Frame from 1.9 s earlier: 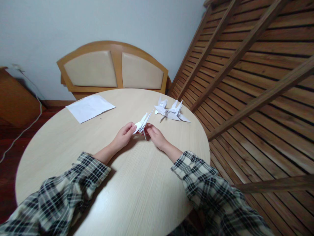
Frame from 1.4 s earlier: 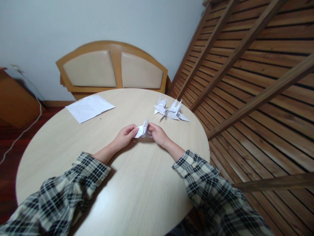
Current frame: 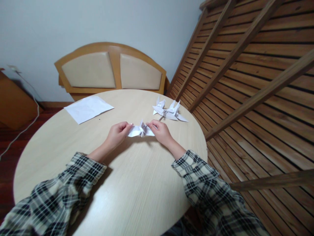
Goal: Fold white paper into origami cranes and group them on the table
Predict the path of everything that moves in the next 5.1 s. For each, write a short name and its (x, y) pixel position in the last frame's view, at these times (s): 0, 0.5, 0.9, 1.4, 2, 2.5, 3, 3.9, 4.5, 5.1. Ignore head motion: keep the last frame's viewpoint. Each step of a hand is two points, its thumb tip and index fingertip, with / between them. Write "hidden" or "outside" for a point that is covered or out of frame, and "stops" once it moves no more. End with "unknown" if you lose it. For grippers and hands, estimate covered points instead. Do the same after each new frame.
white origami crane: (142, 131) (141, 134) (142, 130) (141, 132) (138, 129) (139, 129) (138, 126) (138, 127) stops
left hand: (133, 125)/(128, 134) (134, 129)/(130, 135) (132, 125)/(127, 134) (132, 126)/(127, 134) (128, 124)/(125, 132) (132, 129)/(131, 134) (131, 127)/(132, 131) (131, 128)/(132, 131) (132, 128)/(133, 132) (133, 126)/(135, 129)
right hand: (147, 123)/(149, 130) (145, 127)/(149, 133) (147, 122)/(150, 129) (147, 124)/(149, 131) (148, 125)/(153, 130) (149, 124)/(152, 128) (151, 121)/(150, 123) (149, 121)/(146, 126) stops

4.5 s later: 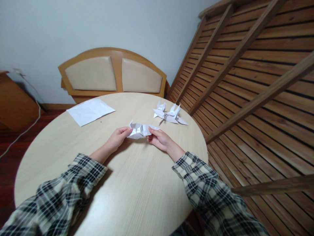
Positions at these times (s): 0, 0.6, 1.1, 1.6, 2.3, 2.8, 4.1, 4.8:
white origami crane: (140, 131) (142, 131) (141, 132) (144, 129) (145, 129) (171, 127) (176, 126) (178, 126)
creased white paper sheet: (90, 111) (90, 111) (90, 111) (90, 111) (90, 111) (90, 111) (91, 112) (117, 118)
left hand: (134, 131)/(134, 134) (134, 128)/(136, 131) (134, 129)/(136, 130) (133, 127)/(129, 135) (130, 127)/(123, 137) (128, 125)/(121, 136) (91, 124)/(87, 126) (113, 131)/(114, 131)
right hand: (147, 128)/(146, 128) (147, 127)/(147, 128) (147, 126)/(145, 130) (152, 123)/(152, 126) (157, 121)/(160, 129) (180, 122)/(183, 127) (166, 120)/(164, 114) (157, 128)/(155, 118)

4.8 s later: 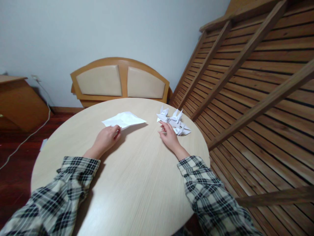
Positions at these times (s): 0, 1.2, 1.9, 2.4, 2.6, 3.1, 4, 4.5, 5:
creased white paper sheet: (124, 121) (144, 132) (143, 127) (140, 123) (138, 124) (133, 126) (139, 142) (141, 145) (141, 146)
left hand: (119, 133)/(120, 133) (128, 140)/(131, 133) (125, 135)/(125, 135) (122, 129)/(122, 129) (121, 128)/(118, 126) (131, 132)/(133, 132) (138, 141)/(137, 144) (140, 144)/(139, 146) (142, 148)/(142, 147)
right hand: (160, 132)/(158, 122) (158, 134)/(157, 132) (157, 132)/(156, 131) (154, 132)/(159, 129) (151, 134)/(160, 123) (144, 139)/(151, 126) (142, 142)/(141, 140) (140, 143)/(140, 142) (143, 140)/(142, 142)

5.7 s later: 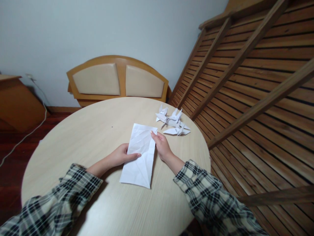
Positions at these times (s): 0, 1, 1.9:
creased white paper sheet: (140, 154) (138, 150) (140, 143)
left hand: (141, 156)/(140, 154) (133, 137)/(134, 144) (135, 136)/(137, 142)
right hand: (150, 132)/(148, 137) (139, 144)/(140, 145) (145, 137)/(141, 140)

